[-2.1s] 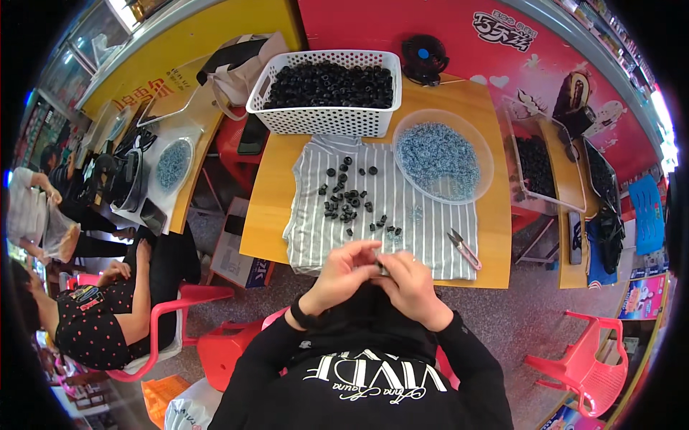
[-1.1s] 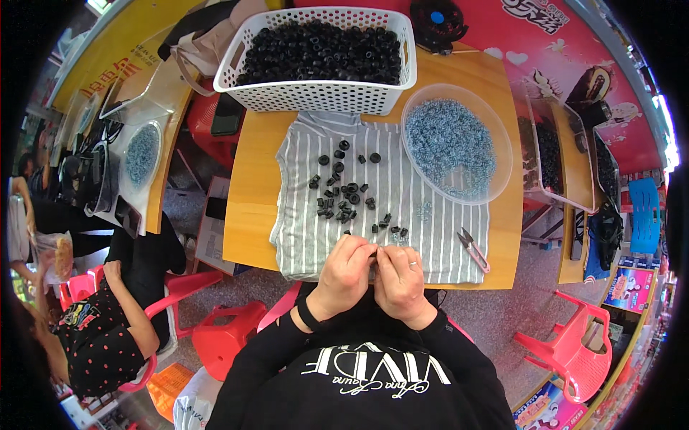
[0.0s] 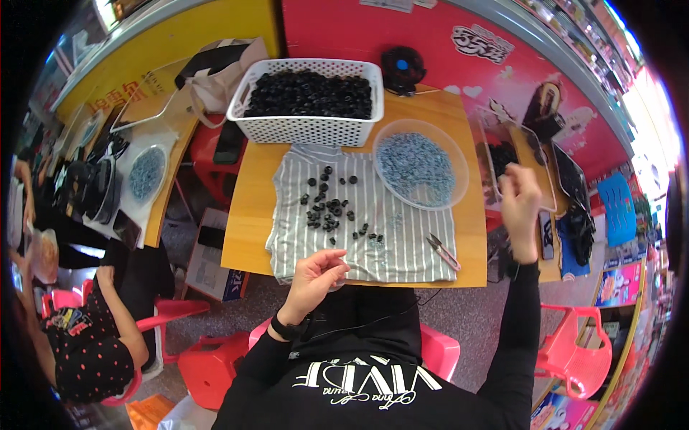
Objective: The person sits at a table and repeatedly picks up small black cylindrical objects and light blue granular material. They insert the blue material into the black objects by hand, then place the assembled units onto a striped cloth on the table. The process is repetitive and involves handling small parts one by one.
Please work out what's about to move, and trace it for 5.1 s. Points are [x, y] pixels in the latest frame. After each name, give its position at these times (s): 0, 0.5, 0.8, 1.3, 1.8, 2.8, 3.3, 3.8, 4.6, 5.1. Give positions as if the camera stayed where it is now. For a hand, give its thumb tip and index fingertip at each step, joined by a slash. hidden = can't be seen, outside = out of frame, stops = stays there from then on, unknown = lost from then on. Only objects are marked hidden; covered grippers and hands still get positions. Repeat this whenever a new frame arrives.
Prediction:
black round plastic cap: [335, 203] [335, 203] [334, 204] [360, 282] [360, 285] [356, 273] hidden hidden hidden hidden
left hand: [342, 267]/[346, 250] [350, 273]/[353, 259] [351, 272]/[353, 258] [358, 291]/[362, 273] [358, 289]/[362, 277] [354, 279]/[358, 266] [368, 269]/[378, 257] [366, 264]/[372, 256] [368, 261]/[372, 257] [367, 257]/[371, 247]
right hand: [503, 179]/[506, 169] [347, 209]/[341, 201] [342, 208]/[338, 201] [363, 285]/[362, 280] [377, 285]/[376, 278] [388, 270]/[395, 269] [384, 270]/[387, 265] [380, 267]/[379, 263] [382, 266]/[383, 253] [381, 257]/[382, 253]

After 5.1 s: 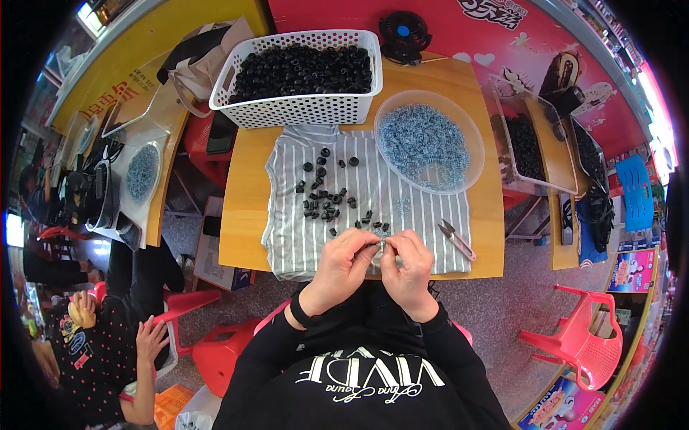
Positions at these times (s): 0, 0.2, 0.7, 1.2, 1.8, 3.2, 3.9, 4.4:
left hand: [372, 248]/[377, 238] [371, 248]/[377, 240] [373, 247]/[378, 240] [376, 242]/[376, 232] [392, 252]/[392, 253] [398, 256]/[393, 260] [366, 253]/[360, 238] [354, 242]/[350, 229]
right hand: [388, 247]/[389, 243] [386, 249]/[386, 246] [389, 252]/[388, 242] [405, 248]/[403, 242] [401, 260]/[398, 253] [407, 263]/[405, 263] [428, 254]/[425, 252] [425, 248]/[426, 249]

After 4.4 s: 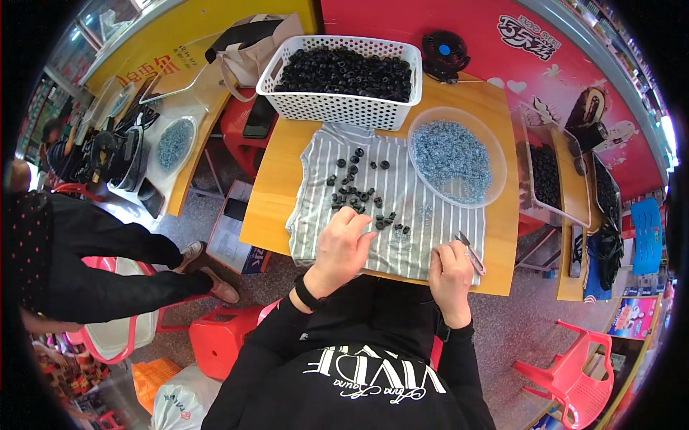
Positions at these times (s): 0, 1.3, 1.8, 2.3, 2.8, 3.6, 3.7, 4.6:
black round plastic cap: hidden [387, 287] [387, 287] [338, 262] [338, 264] [379, 278] [380, 279] [382, 305]
small black cylindrical plug: [355, 223] [355, 223] [355, 223] [355, 223] [356, 227] [383, 278] [383, 280] hidden
left hand: [371, 235]/[370, 221] [383, 290]/[393, 280] [382, 290]/[391, 279] [334, 266]/[343, 257] [331, 264]/[342, 257] [373, 281]/[381, 270] [375, 283]/[383, 273] [380, 306]/[396, 280]
right hand: [437, 253]/[438, 254] [394, 290]/[395, 288] [390, 290]/[394, 288] [373, 243]/[379, 242] [362, 232]/[363, 232] [387, 284]/[388, 278] [385, 286]/[387, 279] [377, 318]/[376, 294]

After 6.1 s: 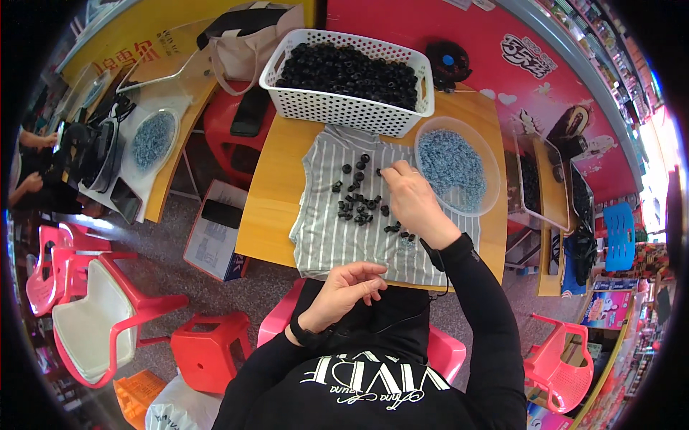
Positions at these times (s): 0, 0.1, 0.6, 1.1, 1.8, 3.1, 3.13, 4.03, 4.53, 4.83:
small black cylindrical plug: [411, 238] [411, 238] [411, 238] [411, 238] [411, 238] [411, 238] [411, 238] [406, 242] [427, 253] [402, 281]
right hand: [398, 192]/[390, 182] [396, 188]/[388, 180] [396, 273]/[392, 263] [419, 259]/[422, 252] [409, 272]/[412, 267] [421, 238]/[416, 231] [420, 239]/[416, 232] [411, 246]/[410, 241] [431, 255]/[428, 251] [404, 284]/[400, 274]

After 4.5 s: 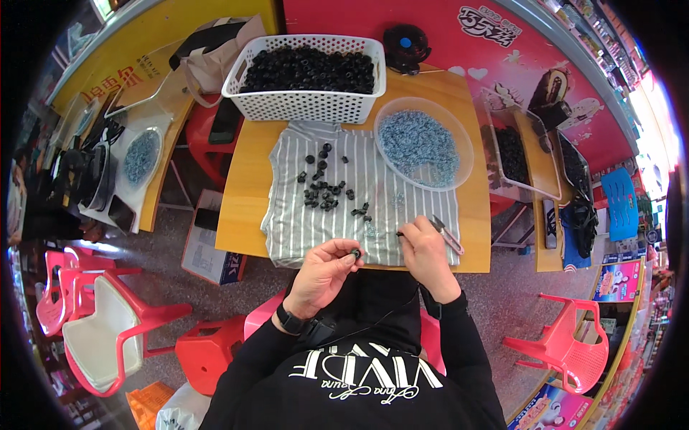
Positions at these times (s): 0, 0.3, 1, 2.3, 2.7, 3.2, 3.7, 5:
black round plastic cap: [355, 254] [360, 257] [364, 263] [375, 287] [378, 291] [376, 282] [373, 277] [369, 275]
small black cylindrical plug: [399, 233] [369, 261] [369, 263] hidden hidden hidden hidden hidden
left hand: [351, 258]/[356, 244] [355, 260]/[361, 248] [358, 265]/[363, 253] [372, 288]/[377, 251] [373, 291]/[381, 254] [372, 285]/[381, 250] [366, 277]/[371, 268] [366, 276]/[369, 266]
right hand: [408, 236]/[403, 232] [378, 266]/[371, 255] [374, 268]/[372, 260] [375, 301]/[365, 277] [373, 305]/[365, 283] [374, 290]/[386, 286] [371, 287]/[387, 281] [365, 290]/[378, 285]

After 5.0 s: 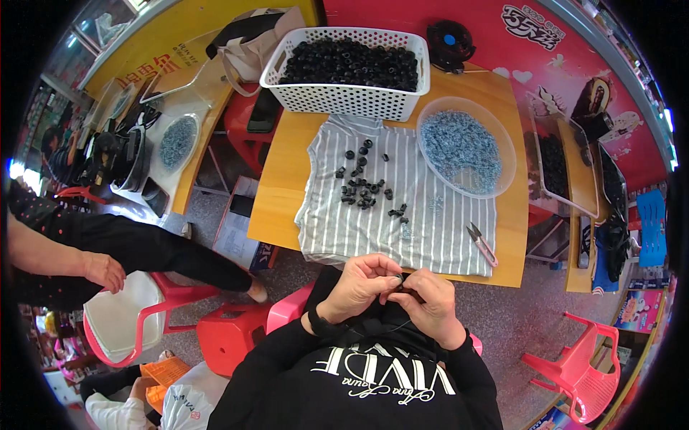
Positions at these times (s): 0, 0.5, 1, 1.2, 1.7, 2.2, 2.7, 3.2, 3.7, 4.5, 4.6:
black round plastic cap: [399, 278] [407, 275] [408, 286] [405, 287] [402, 300] [414, 246] hidden hidden hidden hidden hidden
left hand: [396, 279]/[400, 269] [399, 276]/[409, 267] [403, 286]/[418, 263] [403, 289]/[418, 269] [397, 298]/[413, 274] [412, 253]/[422, 239] [406, 258]/[416, 246] [404, 256]/[418, 242] [411, 256]/[423, 235] [392, 256]/[402, 239] [392, 255]/[401, 238]
right hand: [394, 293]/[407, 290] [403, 285]/[413, 281] [398, 295]/[400, 278] [398, 298]/[401, 281] [396, 306]/[399, 286] [419, 258]/[421, 243] [419, 269]/[418, 250] [419, 273]/[416, 251] [413, 265]/[415, 248] [564, 189]/[570, 175] [576, 182]/[582, 165]

